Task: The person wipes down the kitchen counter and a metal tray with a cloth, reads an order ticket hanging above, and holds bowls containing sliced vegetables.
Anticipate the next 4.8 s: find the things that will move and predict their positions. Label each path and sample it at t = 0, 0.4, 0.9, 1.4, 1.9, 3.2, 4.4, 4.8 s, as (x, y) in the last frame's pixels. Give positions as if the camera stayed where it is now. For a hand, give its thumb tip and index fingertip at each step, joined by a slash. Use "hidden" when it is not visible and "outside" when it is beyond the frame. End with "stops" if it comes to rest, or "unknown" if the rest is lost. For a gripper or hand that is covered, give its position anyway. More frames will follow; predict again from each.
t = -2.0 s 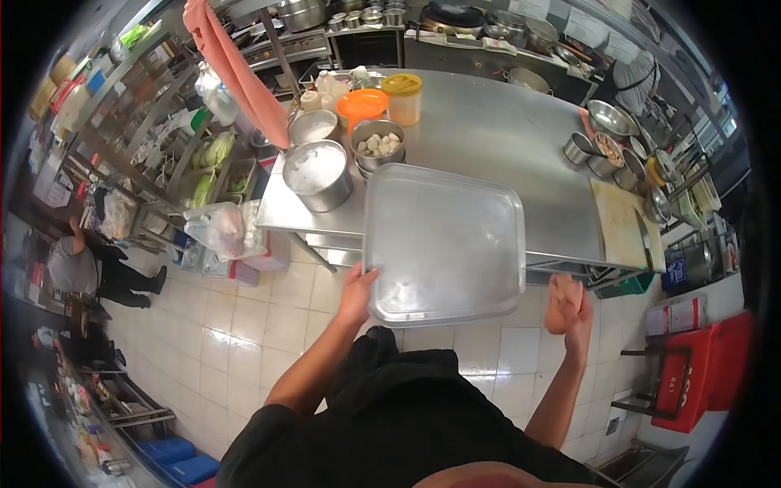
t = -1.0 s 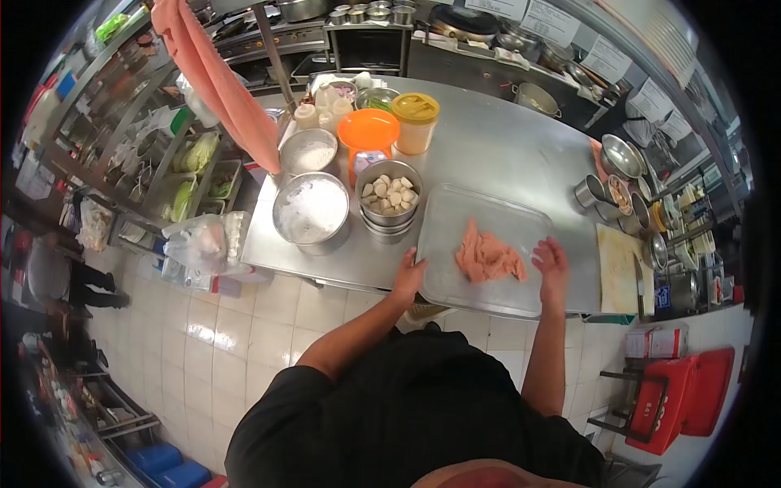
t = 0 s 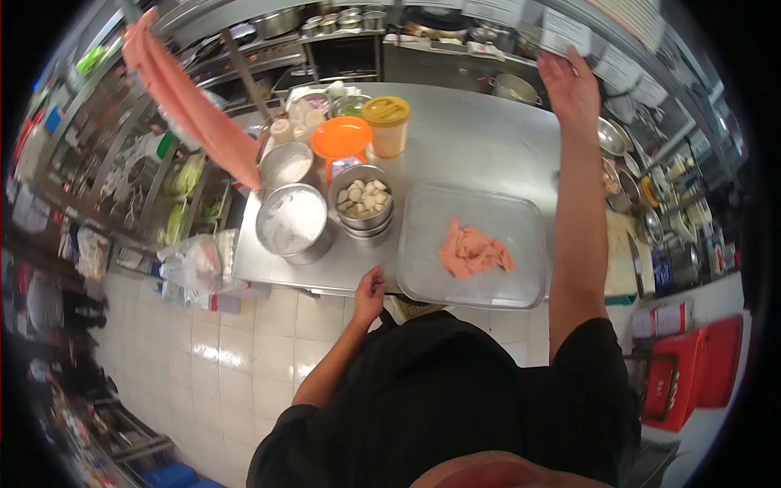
white paper order ticket: (565, 33) (596, 85) (620, 102) (613, 75) (618, 66) (639, 81) stops
right hand: (570, 53)/(561, 48) (595, 105)/(596, 106) (621, 114)/(622, 116) (611, 95)/(611, 94) (615, 78)/(610, 74) (639, 97)/(634, 90) (516, 25)/(510, 23) (508, 24)/(511, 30)

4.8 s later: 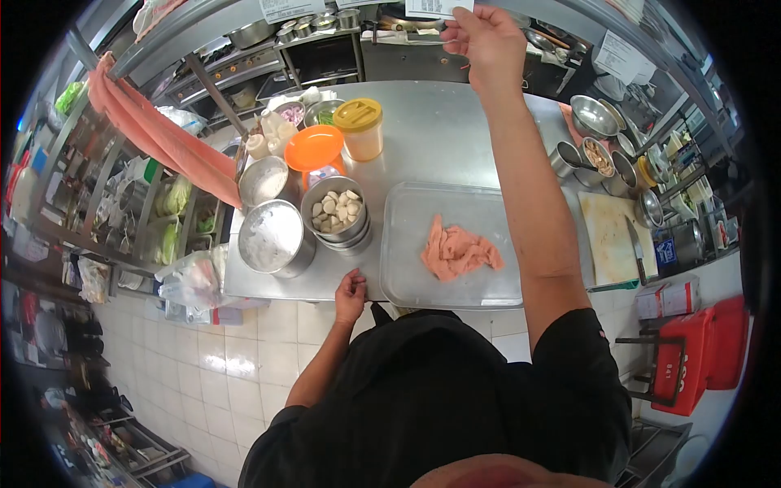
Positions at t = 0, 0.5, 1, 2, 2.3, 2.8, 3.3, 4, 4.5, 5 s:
white paper order ticket: (438, 6) (499, 41) (559, 63) (601, 46) (603, 45) (603, 45) (603, 45) (603, 45) hidden hidden
white paper order ticket: outside outside outside outside outside (500, 41) (591, 34) (578, 26) hidden hidden
white paper order ticket: (292, 9) (292, 9) (292, 9) (292, 9) (292, 9) (292, 9) (292, 9) (374, 18) hidden hidden
left hand: (362, 284)/(359, 270) (364, 284)/(359, 270) (364, 285)/(360, 270) (360, 283)/(355, 268) (361, 284)/(357, 270) (360, 285)/(356, 271) (361, 285)/(358, 272) (359, 289)/(356, 274) (363, 283)/(362, 274) (384, 271)/(380, 258)
right hand: (456, 9)/(460, 15) (521, 58)/(522, 58) (582, 89)/(582, 90) (595, 67)/(586, 70) (418, 11)/(414, 16) (514, 65)/(520, 66) (595, 43)/(595, 46) (389, 34)/(396, 31) (577, 27)/(574, 25) (437, 268)/(439, 252)

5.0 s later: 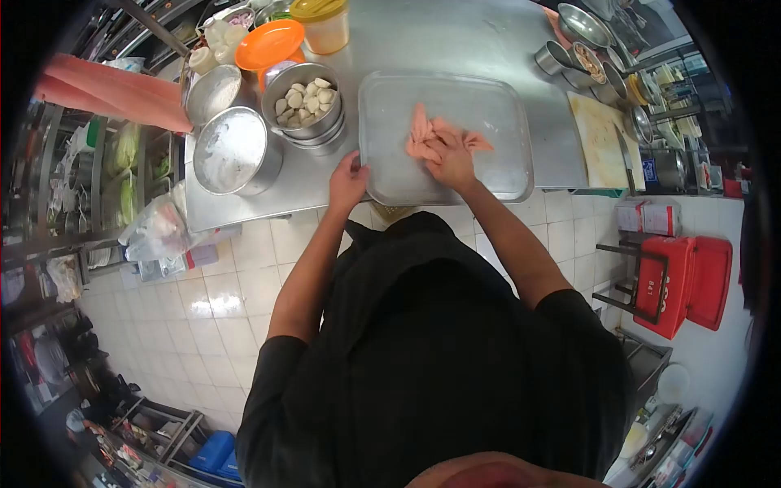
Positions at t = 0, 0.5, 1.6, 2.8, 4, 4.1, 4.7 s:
rectangular metal tray: (445, 137) (451, 141) (461, 164) (458, 169) (443, 171) stops
small pink cloth: (437, 137) (405, 130) (503, 133) (550, 230) (473, 234) (528, 204) (423, 222)
left hand: (366, 166)/(359, 153) (376, 164)/(367, 154) (396, 198)/(384, 192) (385, 196)/(378, 189) (378, 208)/(380, 213) (374, 207)/(376, 213) (371, 209)/(370, 212)
right hand: (428, 157)/(429, 139) (373, 159)/(362, 139) (503, 122)/(504, 106) (539, 212)/(541, 214) (494, 243)/(462, 228) (535, 213)/(510, 197) (419, 248)/(427, 245)

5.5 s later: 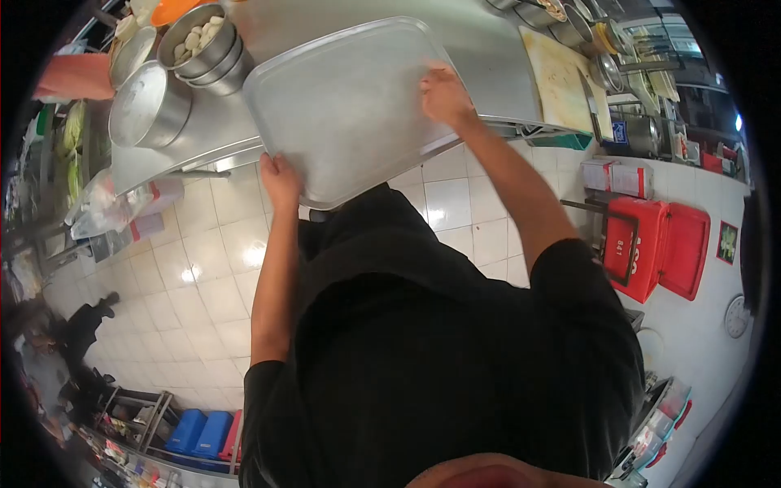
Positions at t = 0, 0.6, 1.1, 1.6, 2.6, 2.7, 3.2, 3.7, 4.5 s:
rectangular metal tray: (356, 112) (393, 105) (402, 105) (376, 109) (246, 281) (248, 287) (223, 297) (200, 249) (239, 159)
small pink cloth: (437, 83) (529, 143) (483, 110) (536, 113) (364, 71) (373, 59) (386, 67) stops
left hand: (280, 154)/(280, 161) (299, 144)/(293, 137) (316, 152)/(303, 144) (294, 181)/(277, 170) (256, 390)/(246, 393) (259, 386)/(249, 389) (236, 347)/(231, 347) (208, 291)/(205, 293) (222, 182)/(221, 186)
right hand: (426, 95)/(427, 89) (523, 109)/(527, 115) (494, 125)/(492, 123) (546, 93)/(545, 93) (360, 89)/(360, 80) (358, 73)/(358, 64) (340, 173)/(329, 151) (342, 173)/(345, 161) (349, 117)/(353, 123)

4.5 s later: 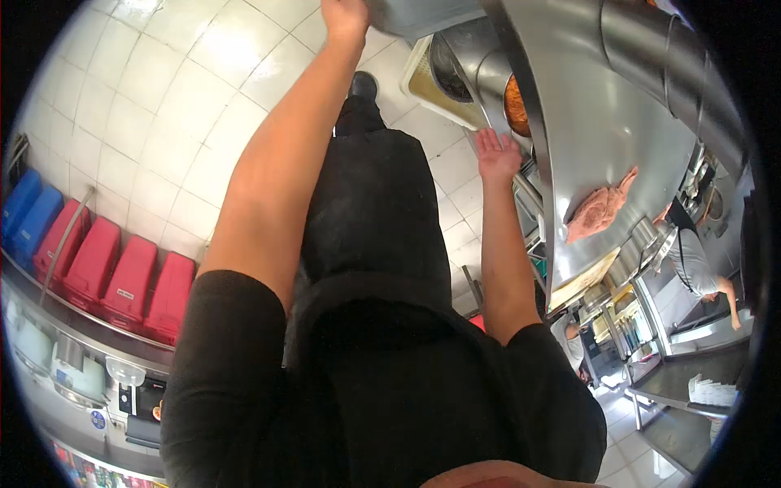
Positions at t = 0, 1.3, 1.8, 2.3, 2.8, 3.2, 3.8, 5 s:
rectangular metal tray: (421, 12) hidden (448, 13) (448, 13) (448, 13) (448, 13) (448, 13) hidden
small pink cloth: (598, 209) (598, 209) (595, 209) (453, 161) (511, 95) (436, 43) (491, 56) (493, 95)
steel bowl of shredded carrots: (512, 104) hidden (484, 93) (429, 82) (319, 99) stops
steel bowl of sliced green peppers: hidden hidden (506, 118) (438, 109) (329, 118) (328, 122) (326, 123) (324, 128)
left hand: outside (511, 81)/(515, 70) (481, 82)/(480, 79) (383, 85)/(388, 76) (283, 119)/(286, 111) (286, 125)/(289, 119) stops
right hand: (518, 140)/(502, 134) (523, 145)/(516, 140) (617, 196)/(629, 185) (498, 169)/(491, 168) (499, 69)/(508, 62) (418, 61)/(418, 51) (467, 42)/(477, 35) (489, 72)/(491, 72)

